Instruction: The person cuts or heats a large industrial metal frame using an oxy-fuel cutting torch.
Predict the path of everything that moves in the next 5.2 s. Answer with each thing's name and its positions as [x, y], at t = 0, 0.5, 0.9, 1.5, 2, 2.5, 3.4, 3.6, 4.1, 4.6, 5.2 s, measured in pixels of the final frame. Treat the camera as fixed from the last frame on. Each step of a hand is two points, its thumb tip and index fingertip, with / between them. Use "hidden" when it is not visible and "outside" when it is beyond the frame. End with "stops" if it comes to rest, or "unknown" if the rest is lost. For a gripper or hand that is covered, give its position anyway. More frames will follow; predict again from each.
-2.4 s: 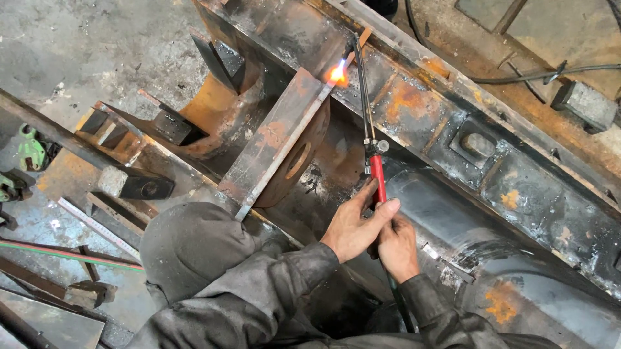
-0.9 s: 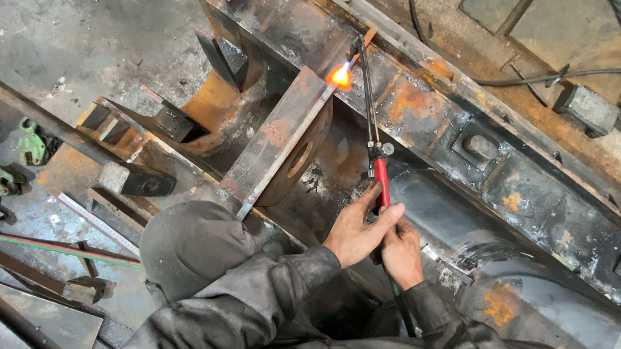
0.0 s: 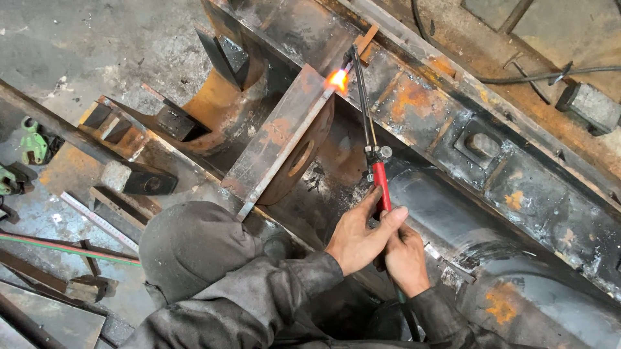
oxy-fuel cutting torch with red handle: [377, 166] [377, 166] [376, 167] [375, 167] [375, 166] [374, 167] [362, 161] [359, 162] [358, 164] [356, 168] [352, 175]
left hand: [401, 214]/[374, 187] [401, 215]/[374, 188] [401, 215]/[373, 189] [401, 215]/[372, 188] [400, 214]/[372, 188] [400, 214]/[372, 188] [390, 201]/[369, 184] [390, 199]/[375, 200] [377, 186]/[372, 189] [373, 190]/[372, 196] [368, 195]/[372, 201]
right hand: [388, 215]/[375, 232] [386, 216]/[375, 235] [386, 216]/[375, 237] [385, 217]/[374, 231] [385, 217]/[373, 227] [384, 216]/[372, 226] [377, 219]/[381, 210] [379, 219]/[386, 206] [377, 218]/[388, 200] [374, 221]/[387, 208] [370, 231]/[382, 214]

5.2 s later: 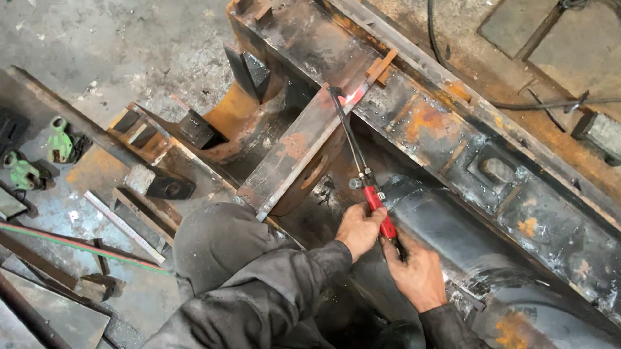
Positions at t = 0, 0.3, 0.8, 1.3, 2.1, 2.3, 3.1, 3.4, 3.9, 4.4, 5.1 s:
oxy-fuel cutting torch with red handle: [369, 189] [370, 188] [370, 188] [370, 188] [370, 186] [372, 179] [401, 171] [403, 171] [397, 168] [395, 166] [388, 166]
left hand: [384, 209]/[386, 215] [383, 208]/[385, 212] [384, 207]/[385, 212] [382, 207]/[385, 211] [385, 206]/[384, 210] [390, 201]/[387, 206] [409, 194]/[402, 200] [409, 193]/[401, 198] [405, 190]/[400, 193] [403, 189]/[396, 194] [401, 191]/[394, 197]
right hand: [385, 244]/[396, 228] [385, 243]/[394, 229] [385, 243]/[395, 227] [384, 243]/[393, 227] [382, 238]/[391, 221] [388, 233]/[397, 219] [421, 222]/[418, 226] [425, 223]/[421, 228] [417, 215]/[414, 220] [420, 217]/[415, 219] [415, 219]/[409, 223]

